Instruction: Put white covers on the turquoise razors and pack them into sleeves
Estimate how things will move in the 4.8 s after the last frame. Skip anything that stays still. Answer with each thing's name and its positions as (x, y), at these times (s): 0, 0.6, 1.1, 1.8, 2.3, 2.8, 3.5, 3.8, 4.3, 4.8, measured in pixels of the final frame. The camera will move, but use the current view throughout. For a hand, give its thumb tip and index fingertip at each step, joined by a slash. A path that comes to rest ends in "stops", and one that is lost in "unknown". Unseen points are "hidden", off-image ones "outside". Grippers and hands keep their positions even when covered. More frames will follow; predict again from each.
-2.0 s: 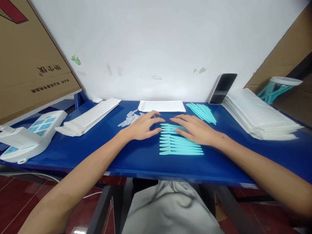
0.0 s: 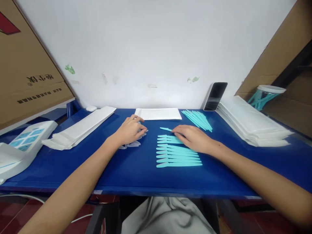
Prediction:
turquoise razor: (171, 130) (176, 128) (177, 128) (180, 125) stops
translucent white razor cover: hidden (153, 115) (155, 117) (163, 122) (167, 127) (167, 126) (168, 126) (168, 126) stops
left hand: (147, 130)/(148, 131) (156, 117)/(157, 115) (158, 115)/(155, 116) (162, 123)/(161, 123) (166, 128)/(165, 128) (165, 127)/(165, 126) (166, 129)/(166, 128) stops
right hand: (177, 134)/(171, 134) (181, 130)/(174, 129) (181, 127)/(175, 128) (180, 126)/(179, 128) (180, 128)/(179, 129) (182, 126)/(181, 127) stops

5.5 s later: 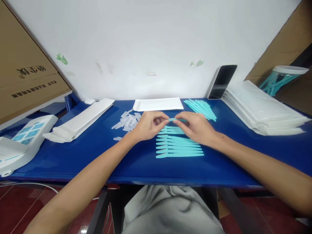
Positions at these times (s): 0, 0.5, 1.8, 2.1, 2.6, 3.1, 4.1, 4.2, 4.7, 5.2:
turquoise razor: (177, 120) (177, 120) (174, 122) (175, 121) (176, 121) (176, 117) (174, 112) (174, 110) (171, 117) (170, 119)
translucent white razor cover: (170, 120) (169, 120) (167, 124) (167, 124) (167, 124) (167, 118) (165, 112) (165, 107) (162, 116) (162, 118)
left hand: (171, 121)/(169, 123) (169, 122)/(168, 123) (143, 127)/(142, 125) (149, 124)/(149, 124) (155, 122)/(154, 123) (155, 118)/(159, 119) (151, 113)/(159, 109) (151, 115)/(159, 109) (158, 123)/(158, 122) (158, 117)/(160, 118)
right hand: (175, 121)/(175, 123) (176, 122)/(175, 122) (178, 124)/(177, 127) (179, 121)/(175, 121) (180, 119)/(176, 120) (181, 116)/(181, 118) (182, 115)/(172, 112) (182, 114)/(173, 110) (177, 117)/(169, 116) (175, 124)/(173, 121)

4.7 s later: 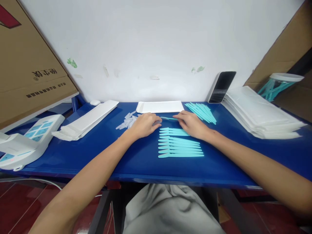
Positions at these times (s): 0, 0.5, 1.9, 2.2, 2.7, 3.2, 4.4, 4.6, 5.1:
turquoise razor: (175, 129) (175, 129) (176, 126) (177, 124) (177, 116) (178, 116) (176, 120) (176, 121) (173, 123)
translucent white razor cover: hidden hidden (163, 117) (162, 117) (163, 115) (165, 116) (170, 120) (170, 120) (163, 123)
left hand: (160, 124)/(161, 123) (160, 119)/(162, 120) (160, 119)/(163, 117) (161, 117)/(162, 118) (161, 116)/(162, 116) (164, 117)/(164, 118) (169, 122)/(169, 123) (169, 122)/(168, 123) (154, 116)/(153, 120)
right hand: (179, 119)/(171, 118) (177, 126)/(174, 123) (180, 126)/(179, 126) (181, 122)/(181, 124) (183, 118)/(179, 118) (183, 118)/(179, 118) (180, 123)/(175, 122) (178, 123)/(173, 122) (177, 123)/(172, 120)

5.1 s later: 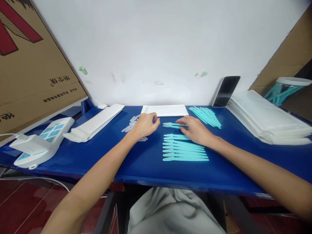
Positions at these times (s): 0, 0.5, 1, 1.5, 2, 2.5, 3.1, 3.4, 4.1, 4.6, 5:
turquoise razor: (179, 135) (179, 135) (180, 135) (180, 134) (182, 127) (182, 120) (184, 128) (184, 125) (183, 119) (182, 120) (182, 123)
translucent white razor cover: hidden hidden hidden hidden hidden hidden (161, 117) (165, 117) (169, 118) (169, 120) (172, 123)
left hand: (158, 119)/(157, 123) (150, 122)/(147, 124) (151, 134)/(144, 133) (150, 132)/(146, 133) (161, 123)/(158, 125) (158, 127)/(162, 128) (155, 121)/(161, 121) (163, 118)/(164, 117) (171, 121)/(167, 120) (171, 123)/(167, 123) (171, 124)/(169, 125)
right hand: (181, 126)/(176, 123) (179, 136)/(177, 135) (181, 132)/(184, 136) (182, 133)/(186, 137) (184, 128)/(189, 132) (187, 122)/(187, 125) (182, 133)/(187, 129) (182, 127)/(181, 127) (186, 121)/(186, 124) (187, 121)/(185, 124) (186, 123)/(184, 125)

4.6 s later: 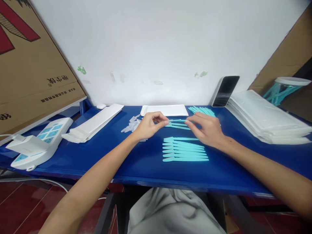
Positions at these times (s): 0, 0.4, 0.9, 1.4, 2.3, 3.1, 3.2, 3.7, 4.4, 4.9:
turquoise razor: (182, 120) (182, 123) (181, 125) (179, 121) (178, 125) stops
turquoise razor: (182, 138) (182, 138) (182, 138) (182, 138) (182, 138) (182, 138) (182, 138) (180, 136) (182, 124) (181, 124)
translucent white razor cover: (170, 120) (172, 123) (174, 125) (169, 120) (168, 124) (169, 123) (169, 123) (169, 123) hidden hidden
translucent white razor cover: hidden hidden hidden hidden hidden hidden hidden (146, 120) (156, 122) (164, 123)
left hand: (171, 123)/(167, 123) (171, 124)/(169, 125) (175, 126)/(173, 126) (159, 120)/(160, 117) (164, 126)/(159, 128) (147, 124)/(143, 125) (147, 125)/(141, 126) (148, 123)/(141, 123) (163, 125)/(166, 124) (164, 125)/(164, 125)
right hand: (187, 121)/(186, 124) (187, 124)/(184, 125) (185, 126)/(181, 127) (183, 124)/(181, 125) (179, 127)/(175, 125) (180, 125)/(176, 120) (180, 126)/(176, 122) (182, 136)/(180, 136) (185, 127)/(184, 129) (184, 126)/(183, 126)

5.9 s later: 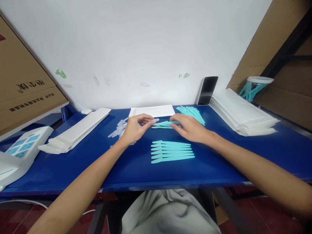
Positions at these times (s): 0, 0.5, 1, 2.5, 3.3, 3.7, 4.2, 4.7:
turquoise razor: (170, 123) (170, 123) (170, 122) (169, 123) (169, 126) (167, 124) (166, 125) (165, 130)
translucent white razor cover: (156, 120) (158, 124) (158, 124) (160, 124) (162, 126) (158, 123) (157, 125) (157, 133)
left hand: (157, 123)/(154, 121) (158, 126)/(156, 125) (158, 125)/(157, 125) (160, 127)/(159, 127) (162, 129)/(161, 128) (141, 122)/(140, 120) (137, 126)/(137, 123) (135, 126)/(137, 127)
right hand: (172, 125)/(170, 124) (172, 125)/(172, 125) (173, 124)/(173, 124) (173, 125)/(169, 126) (170, 128)/(165, 127) (170, 126)/(167, 124) (168, 126)/(163, 122) (168, 137)/(169, 138)

